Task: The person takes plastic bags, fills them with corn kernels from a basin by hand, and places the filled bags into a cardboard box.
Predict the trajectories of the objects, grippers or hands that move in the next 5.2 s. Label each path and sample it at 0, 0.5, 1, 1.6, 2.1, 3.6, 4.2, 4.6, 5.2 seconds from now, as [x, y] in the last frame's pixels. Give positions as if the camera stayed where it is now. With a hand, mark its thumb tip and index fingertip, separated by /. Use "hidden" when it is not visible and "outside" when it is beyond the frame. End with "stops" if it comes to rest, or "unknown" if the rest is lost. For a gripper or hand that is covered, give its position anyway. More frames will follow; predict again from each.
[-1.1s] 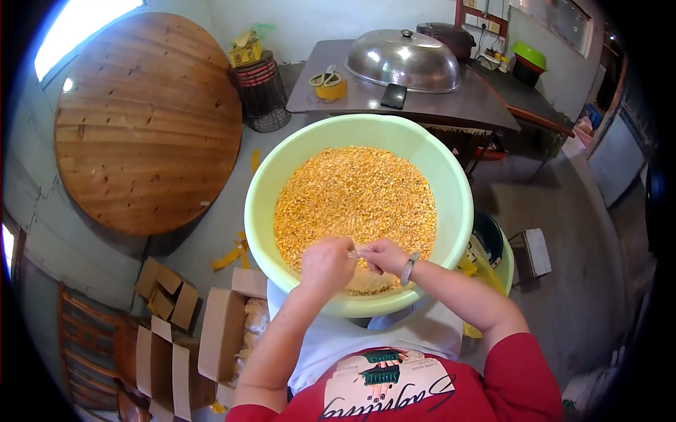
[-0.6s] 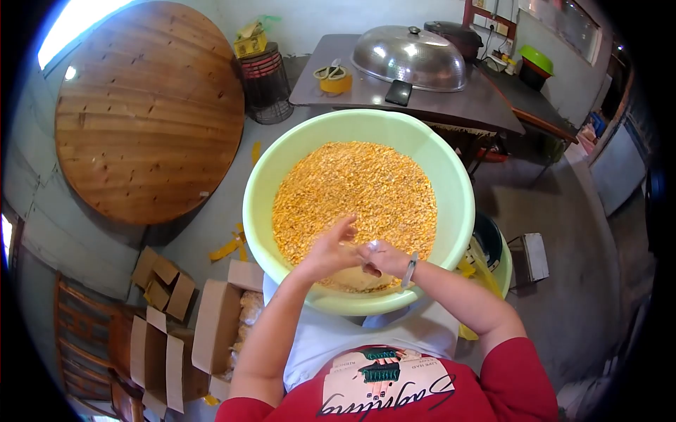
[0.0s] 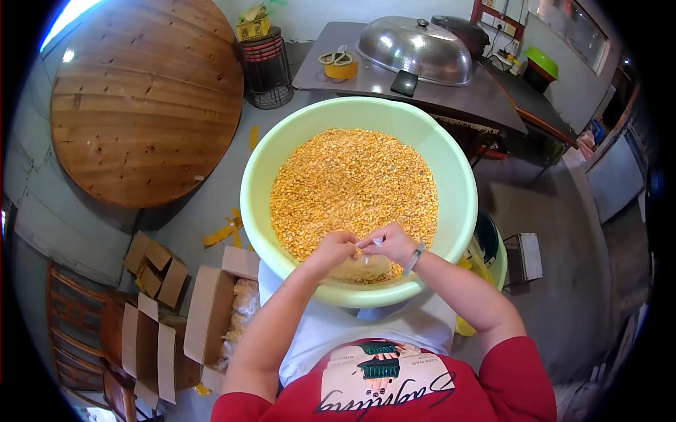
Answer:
clear plastic bag of corn kernels: [360, 268] [362, 269] [357, 261] [354, 263] [361, 271] [310, 219] [197, 307] [225, 326] [234, 322]
left hand: [356, 251]/[360, 248] [362, 257]/[370, 252] [337, 238]/[334, 240] [318, 242]/[318, 244] [364, 241]/[357, 239] [303, 199]/[303, 201] [183, 293]/[188, 298] [216, 320]/[221, 322] [239, 332]/[235, 326]
right hand: [364, 249]/[362, 248] [364, 246]/[368, 243] [372, 238]/[374, 244] [385, 249]/[385, 251] [362, 243]/[359, 247] [390, 209]/[383, 205] [379, 215]/[374, 214] [373, 218]/[369, 218] [371, 223]/[368, 220]

